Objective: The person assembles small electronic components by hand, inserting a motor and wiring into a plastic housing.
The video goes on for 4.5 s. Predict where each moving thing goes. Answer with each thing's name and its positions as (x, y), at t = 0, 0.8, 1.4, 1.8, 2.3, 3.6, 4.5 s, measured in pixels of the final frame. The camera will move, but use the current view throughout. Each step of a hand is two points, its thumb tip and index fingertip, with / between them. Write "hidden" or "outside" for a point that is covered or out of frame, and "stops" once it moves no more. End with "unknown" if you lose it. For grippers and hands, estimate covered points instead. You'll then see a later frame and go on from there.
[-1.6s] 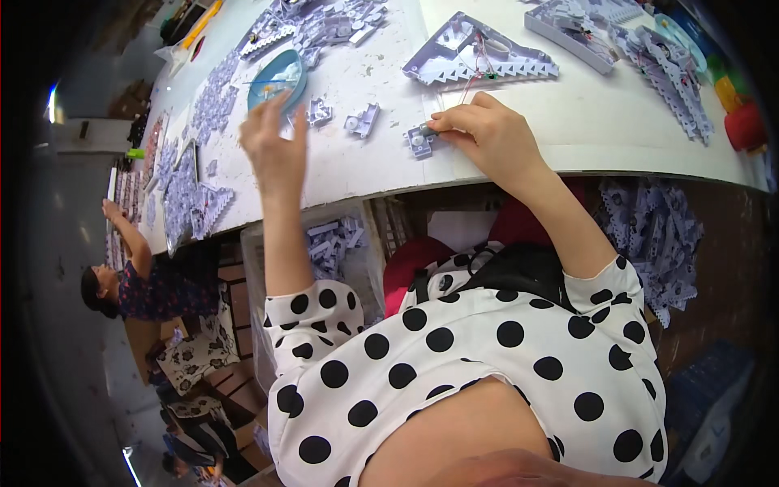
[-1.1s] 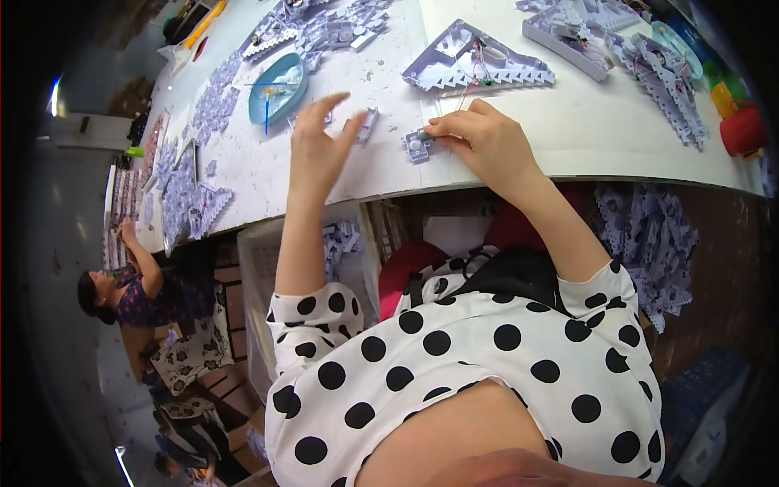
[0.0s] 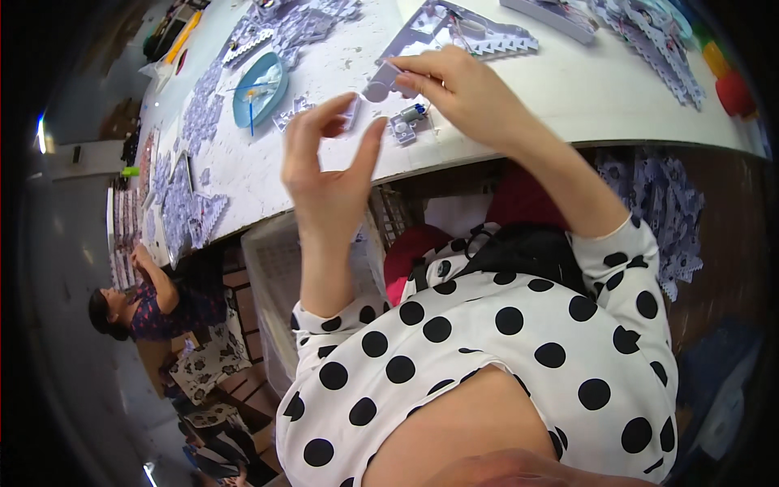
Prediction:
small lavender motor casing: (403, 129) (387, 128) (385, 129) (396, 127) (401, 128) (392, 118) (387, 120)
small lavender casing cover: (382, 80) (380, 108) (378, 113) (393, 109) (394, 119) (384, 112) (382, 115)
left hand: (379, 127)/(354, 97) (376, 146)/(365, 121) (373, 150)/(367, 124) (386, 146)/(384, 120) (397, 142)/(395, 123) (390, 136)/(388, 101) (387, 124)/(383, 102)
right hand: (401, 79)/(394, 64) (429, 104)/(416, 84) (421, 106)/(417, 97) (429, 109)/(425, 103) (423, 115)/(414, 107) (417, 116)/(406, 103) (408, 122)/(397, 107)

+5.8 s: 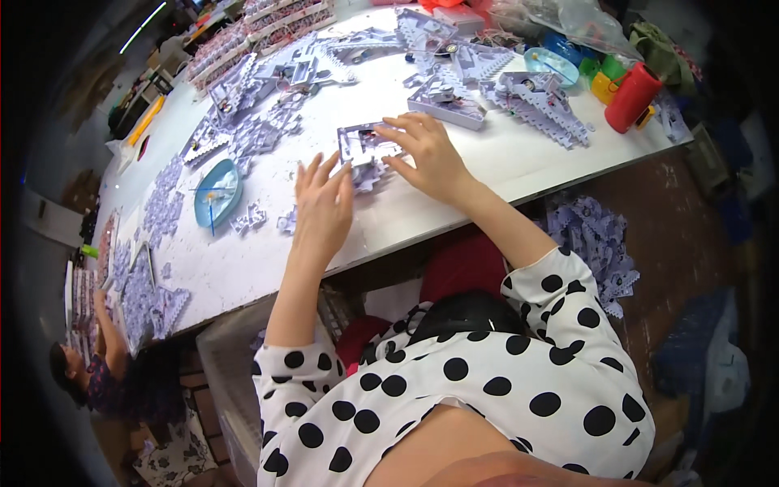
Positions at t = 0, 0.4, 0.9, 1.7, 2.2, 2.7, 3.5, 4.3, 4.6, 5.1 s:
lavender triangular plastic housing: (375, 144) (370, 156) (360, 172) (463, 92) (458, 88) (449, 88) (464, 94) stops
lavender triangular plastic housing: (484, 60) (484, 60) (484, 60) (484, 60) (484, 60) (484, 60) (488, 68) (415, 3) (364, 67) (404, 222)
small lavender motor casing: (366, 178) (365, 173) (339, 193) hidden hidden hidden hidden hidden hidden hidden
small motor with blue cap and wires: hidden hidden hidden hidden hidden hidden hidden hidden (371, 53) (359, 122)
left hand: (346, 181)/(348, 163) (315, 246)/(312, 229) (319, 248)/(318, 230) (320, 248)/(318, 230) (320, 250)/(318, 230) (320, 252)/(320, 234) (320, 255)/(324, 239) (327, 253)/(327, 234) (330, 248)/(331, 230) (319, 245)/(320, 227)
right hand: (385, 162)/(377, 132) (385, 188)/(371, 149) (383, 198)/(379, 174) (455, 104)/(476, 91) (454, 111)/(464, 74) (452, 127)/(459, 91) (484, 60)/(479, 50) outside (389, 73)/(390, 79) (409, 188)/(395, 184)

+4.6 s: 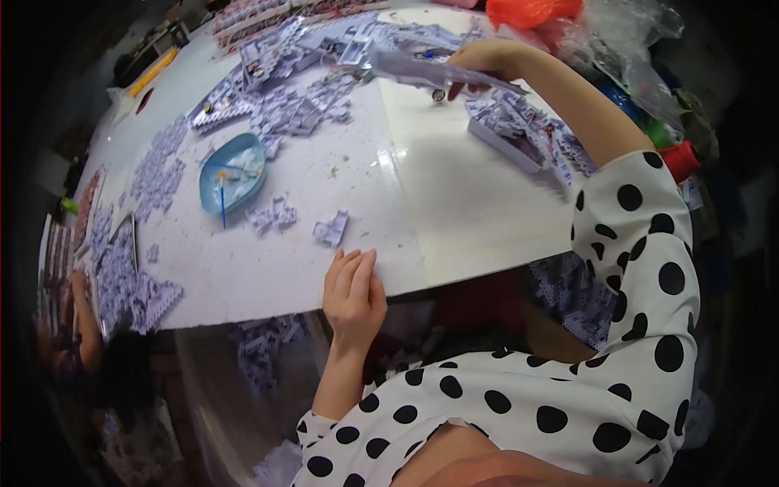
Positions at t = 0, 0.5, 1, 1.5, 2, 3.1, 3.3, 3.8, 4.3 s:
lavender triangular plastic housing: (432, 71) (465, 260) (493, 283) (501, 244) (474, 248) (459, 235) stops
small motor with blue cap and wires: (438, 56) (420, 133) (439, 150) (392, 145) (398, 80) (418, 160) (377, 185) (388, 210) (382, 223)
small round wired speaker: hidden (444, 187) (444, 187) (444, 187) (417, 211) (421, 156) (437, 170) (441, 197) (451, 202)
left hand: (363, 270)/(371, 251) (356, 267)/(362, 248) (432, 147)/(422, 136) (403, 148)/(396, 137) (399, 92)/(389, 75) (424, 184)/(427, 151) (391, 199)/(381, 169) (400, 217)/(386, 198) (395, 232)/(379, 206)
right hand: (450, 83)/(446, 89) (462, 219)/(444, 210) (476, 244)/(450, 239) (475, 203)/(455, 196) (449, 198)/(440, 187) (422, 160)/(399, 154) (441, 181)/(419, 170) (477, 196)/(426, 165) (438, 265)/(435, 245)

